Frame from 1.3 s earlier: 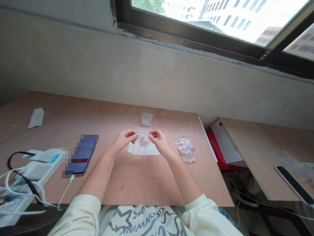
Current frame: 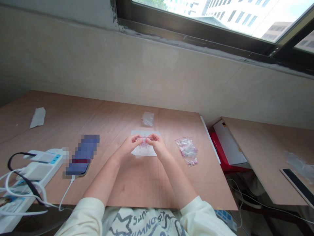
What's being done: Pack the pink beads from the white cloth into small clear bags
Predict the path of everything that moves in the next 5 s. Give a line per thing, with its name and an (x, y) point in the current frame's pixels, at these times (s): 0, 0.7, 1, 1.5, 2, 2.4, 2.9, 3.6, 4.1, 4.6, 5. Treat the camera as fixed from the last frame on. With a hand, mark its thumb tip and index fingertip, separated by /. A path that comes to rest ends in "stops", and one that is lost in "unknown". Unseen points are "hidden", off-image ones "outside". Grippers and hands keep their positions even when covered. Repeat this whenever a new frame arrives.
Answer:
small clear zip bag: (144, 146) (144, 144) (146, 144) (146, 137) (149, 115) (148, 117) stops
small clear zip bag: hidden hidden hidden hidden hidden hidden (186, 144) (185, 149) (146, 148) stops
left hand: (145, 139)/(144, 142) (143, 138)/(140, 142) (143, 139)/(141, 144) (133, 137)/(134, 139) (130, 147)/(132, 149) (129, 147)/(131, 149) (130, 148)/(132, 149) (130, 142)/(131, 141) (145, 147)/(146, 146) stops
right hand: (145, 139)/(148, 140) (147, 138)/(150, 141) (152, 138)/(155, 143) (150, 138)/(151, 141) (151, 116)/(153, 117) (151, 116)/(154, 117) (182, 149)/(184, 146) (189, 142)/(185, 140) (149, 139)/(146, 139) (144, 143)/(147, 149) (145, 143)/(148, 147)

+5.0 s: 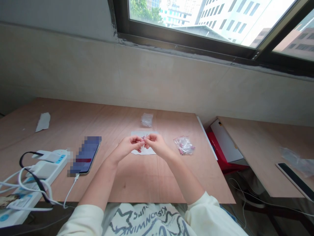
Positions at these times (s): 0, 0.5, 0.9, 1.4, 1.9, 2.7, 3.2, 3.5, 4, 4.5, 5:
small clear zip bag: (143, 144) (143, 141) (142, 138) (141, 141) (138, 144) (134, 145) (134, 143) (136, 143) (138, 144) (137, 144) (141, 141)
left hand: (145, 142)/(144, 144) (144, 137)/(143, 141) (140, 135)/(139, 135) (140, 136)/(140, 137) (134, 141)/(133, 145) (127, 143)/(126, 146) (129, 141)/(127, 144) (131, 139)/(128, 142) (133, 138)/(131, 140) (131, 139)/(129, 141) (128, 143)/(129, 141)
right hand: (144, 140)/(146, 143) (145, 138)/(145, 140) (147, 136)/(150, 138) (146, 139)/(143, 137) (145, 143)/(144, 139) (141, 146)/(144, 147) (142, 147)/(144, 147) (143, 146)/(144, 147) (142, 146)/(143, 147) (142, 146)/(143, 147) (149, 136)/(149, 137)

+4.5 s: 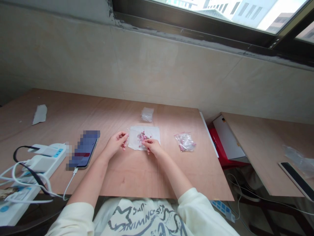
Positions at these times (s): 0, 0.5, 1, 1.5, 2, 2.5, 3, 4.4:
small clear zip bag: (136, 140) (139, 137) (140, 143) (140, 138) (140, 141) (140, 139) (141, 142) (146, 111)
left hand: (130, 135)/(128, 136) (127, 139)/(128, 137) (137, 139)/(137, 142) (137, 132)/(137, 135) (138, 135)/(137, 138) (141, 132)/(140, 136) (143, 133)/(142, 137) (130, 142)/(131, 142)
right hand: (142, 142)/(143, 143) (149, 133)/(149, 133) (148, 136)/(145, 132) (148, 131)/(148, 133) (146, 135)/(148, 137) (141, 132)/(143, 134) (145, 133)/(146, 135) (150, 111)/(152, 111)

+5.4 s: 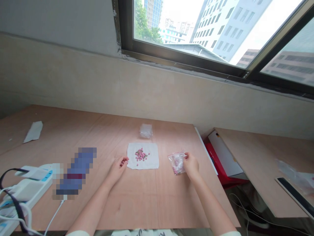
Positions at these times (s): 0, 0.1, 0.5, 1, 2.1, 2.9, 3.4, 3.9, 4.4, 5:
small clear zip bag: (179, 162) (178, 162) (178, 160) (148, 162) (138, 157) (136, 163) (129, 161) (130, 159) (133, 158) (136, 158)
left hand: (127, 161)/(129, 160) (127, 161)/(129, 160) (127, 162)/(128, 160) (143, 158)/(145, 159) (137, 151)/(132, 155) (133, 155)/(135, 160) (127, 157)/(124, 161) (124, 158)/(123, 159) (127, 155)/(125, 156) (134, 152)/(131, 152)
right hand: (186, 159)/(184, 154) (182, 159)/(183, 155) (179, 159)/(179, 159) (153, 164)/(148, 165) (144, 156)/(148, 158) (142, 159)/(140, 156) (136, 160)/(138, 162) (138, 160)/(140, 162) (140, 160)/(140, 161) (142, 158)/(142, 160)

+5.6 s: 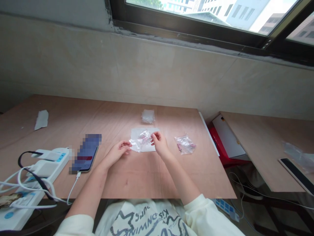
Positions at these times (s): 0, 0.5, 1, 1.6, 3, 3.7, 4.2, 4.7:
small clear zip bag: (141, 140) (141, 148) (145, 150) (144, 150) (141, 154) (143, 140) (147, 115) (148, 115)
left hand: (131, 144)/(130, 143) (138, 137)/(138, 141) (141, 141)/(140, 144) (142, 139)/(142, 144) (136, 143)/(136, 148) (130, 138)/(132, 140) (129, 148)/(130, 151) (129, 147)/(130, 151)
right hand: (152, 135)/(151, 137) (149, 139)/(147, 136) (151, 139)/(152, 141) (144, 138)/(147, 140) (146, 142)/(148, 146) (148, 139)/(148, 141) (151, 114)/(151, 114) (154, 115)/(153, 115)

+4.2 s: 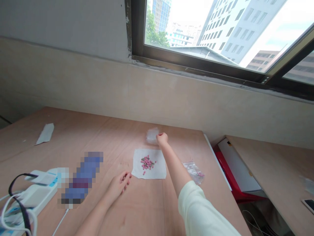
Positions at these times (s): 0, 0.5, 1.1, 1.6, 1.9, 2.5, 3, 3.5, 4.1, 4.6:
small clear zip bag: hidden hidden hidden hidden (187, 166) (192, 168) (151, 174) (147, 178) (146, 183) (146, 176)
left hand: (131, 174)/(132, 177) (131, 173)/(132, 177) (140, 138)/(140, 135) (146, 137)/(147, 136) (132, 159)/(133, 159) (133, 179)/(133, 179) (151, 174)/(149, 178) (151, 177)/(148, 178) (150, 180)/(150, 182) (145, 170)/(142, 174)
right hand: (157, 135)/(157, 134) (159, 136)/(158, 136) (157, 136)/(157, 133) (156, 136)/(156, 132) (186, 167)/(191, 162) (195, 171)/(193, 170) (158, 182)/(153, 184) (150, 173)/(152, 177) (145, 173)/(149, 180) (152, 172)/(156, 177)

